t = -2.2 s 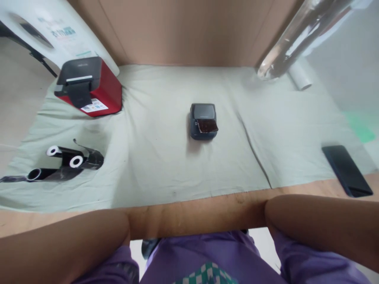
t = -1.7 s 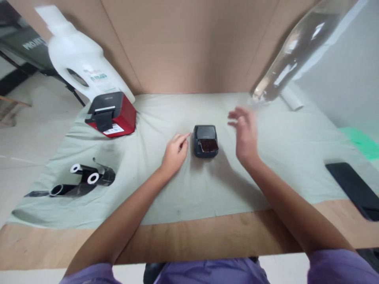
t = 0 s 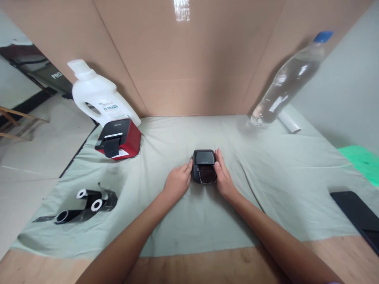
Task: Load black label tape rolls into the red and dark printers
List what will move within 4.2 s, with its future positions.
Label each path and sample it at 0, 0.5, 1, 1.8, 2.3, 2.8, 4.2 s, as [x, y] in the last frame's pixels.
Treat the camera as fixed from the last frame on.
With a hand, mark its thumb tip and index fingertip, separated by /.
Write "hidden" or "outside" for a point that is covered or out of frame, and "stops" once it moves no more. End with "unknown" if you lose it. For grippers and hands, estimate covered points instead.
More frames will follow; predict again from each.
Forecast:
black label tape roll: hidden hidden [207, 161] [179, 166] [114, 206] [121, 193] [121, 193]
black label tape roll: [87, 195] [87, 195] [87, 195] [87, 195] [87, 195] [86, 195] [197, 155]
left hand: [190, 173]/[194, 164] [188, 172]/[196, 156] [200, 152]/[204, 150] [179, 167]/[179, 153] [114, 206]/[103, 195] [103, 194]/[94, 184] [193, 160]/[191, 150]
right hand: [216, 162]/[218, 149] [213, 172]/[215, 153] [216, 174]/[215, 152] [215, 172]/[217, 154] [215, 172]/[215, 154] [214, 171]/[215, 154] [212, 155]/[204, 156]

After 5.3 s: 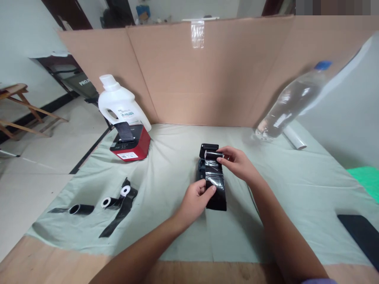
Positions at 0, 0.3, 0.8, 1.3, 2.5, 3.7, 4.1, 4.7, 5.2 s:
dark portable printer: [207, 174] [207, 174] [207, 174] [208, 176] [207, 176] [283, 160] [288, 160] stops
red label printer: [131, 143] [131, 143] [131, 143] [131, 143] [131, 143] [131, 143] [131, 143] [129, 143] [192, 139]
black label tape roll: [214, 156] [209, 165] [207, 166] [208, 170] hidden hidden hidden hidden hidden
left hand: [218, 185]/[213, 192] [215, 186]/[210, 196] [214, 186]/[209, 197] [213, 188]/[210, 197] [203, 169]/[200, 162] [287, 153]/[277, 148] [206, 149]/[207, 147] [120, 145]/[120, 138] [180, 140]/[178, 131]
right hand: [216, 159]/[215, 155] [212, 164]/[210, 161] [211, 165]/[209, 165] [213, 158]/[212, 153] [217, 191]/[213, 168] [299, 173]/[299, 157] [299, 164]/[293, 154] [128, 157]/[140, 136] [192, 157]/[200, 135]

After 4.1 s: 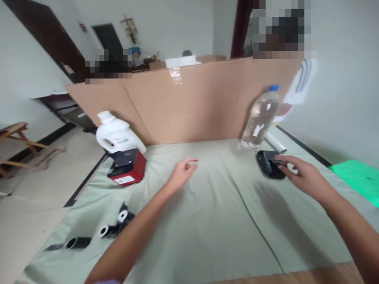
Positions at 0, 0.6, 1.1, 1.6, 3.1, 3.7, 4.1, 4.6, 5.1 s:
red label printer: [127, 167] [125, 168] [180, 158] [208, 178] stops
black label tape roll: hidden hidden hidden hidden [204, 168] [205, 173] [205, 175] [165, 167] [103, 192]
left hand: [195, 165]/[196, 162] [116, 171]/[116, 164] [170, 159]/[168, 151] [197, 181]/[196, 171] [194, 184]/[188, 189] [196, 169]/[200, 171] [203, 178]/[206, 177] [166, 168]/[166, 162] [107, 190]/[103, 192]
right hand: [275, 167]/[270, 159] [124, 182]/[135, 160] [182, 174]/[186, 154] [211, 198]/[215, 176] [211, 201]/[218, 177] [212, 201]/[217, 178] [213, 201]/[218, 177] [212, 200]/[216, 177] [211, 199]/[215, 178]

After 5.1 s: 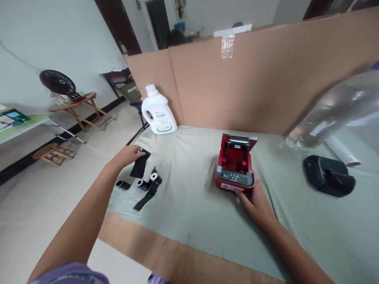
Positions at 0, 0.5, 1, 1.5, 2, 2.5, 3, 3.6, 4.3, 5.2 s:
black label tape roll: [143, 185] [143, 185] [143, 185] [141, 184] [130, 169] [223, 158] [236, 160] [235, 166] hidden hidden
black label tape roll: [143, 154] [136, 161] [139, 166] stops
left hand: [145, 153]/[142, 154] [136, 159]/[134, 159] [142, 165]/[136, 166] [137, 189]/[141, 181] [134, 170]/[131, 163] [226, 166]/[226, 152] [236, 182]/[231, 167] [236, 188]/[237, 182] [229, 185]/[225, 186] [218, 166]/[219, 161]
right hand: [237, 189]/[246, 169] [236, 187]/[243, 168] [236, 188]/[243, 169] [236, 188]/[244, 168] [239, 188]/[257, 166] [227, 166]/[221, 155] [241, 162]/[236, 158] [247, 148]/[247, 153] [250, 167]/[253, 158] [236, 188]/[243, 167]

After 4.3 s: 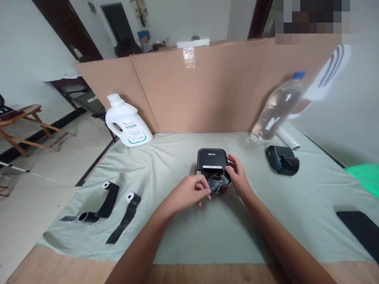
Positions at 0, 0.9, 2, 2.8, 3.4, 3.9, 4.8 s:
dark portable printer: [281, 160] [281, 160] [281, 160] [283, 159] [230, 164] [202, 171] [203, 173]
red label printer: [213, 169] [211, 171] [136, 153] stops
left hand: [209, 188]/[205, 190] [197, 171]/[198, 164] [117, 143]/[118, 141] [277, 149]/[269, 146] [227, 154]/[222, 151] [198, 164]/[197, 158] [189, 178]/[195, 166]
right hand: [225, 166]/[227, 156] [217, 188]/[220, 166] [148, 168]/[150, 152] [273, 165]/[301, 157] [222, 176]/[239, 157] [195, 181]/[212, 166] [195, 182]/[212, 168]

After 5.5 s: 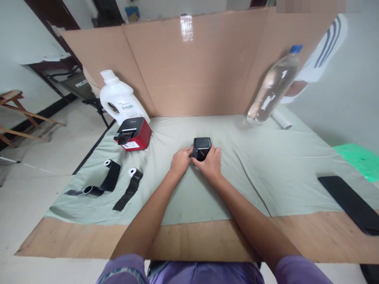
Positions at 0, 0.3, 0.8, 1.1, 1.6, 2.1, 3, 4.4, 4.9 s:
black label tape roll: [135, 174] [135, 174] [135, 174] [135, 174] [135, 174] [135, 174] [135, 174] [202, 144] [202, 146]
black label tape roll: hidden hidden hidden [202, 146] [203, 144] [146, 137] [120, 174] [123, 169] [123, 169]
left hand: [188, 156]/[195, 149] [187, 155]/[195, 149] [190, 151]/[195, 143] [193, 139]/[197, 132] [200, 146]/[202, 145] [150, 136]/[145, 125] [127, 166]/[124, 161] [207, 158]/[204, 151] [207, 162]/[210, 162]
right hand: [194, 158]/[210, 146] [194, 158]/[210, 146] [195, 158]/[210, 146] [195, 158]/[210, 145] [200, 152]/[211, 144] [213, 148]/[213, 145] [210, 149]/[211, 146] [206, 142]/[203, 140] [205, 130]/[204, 122]

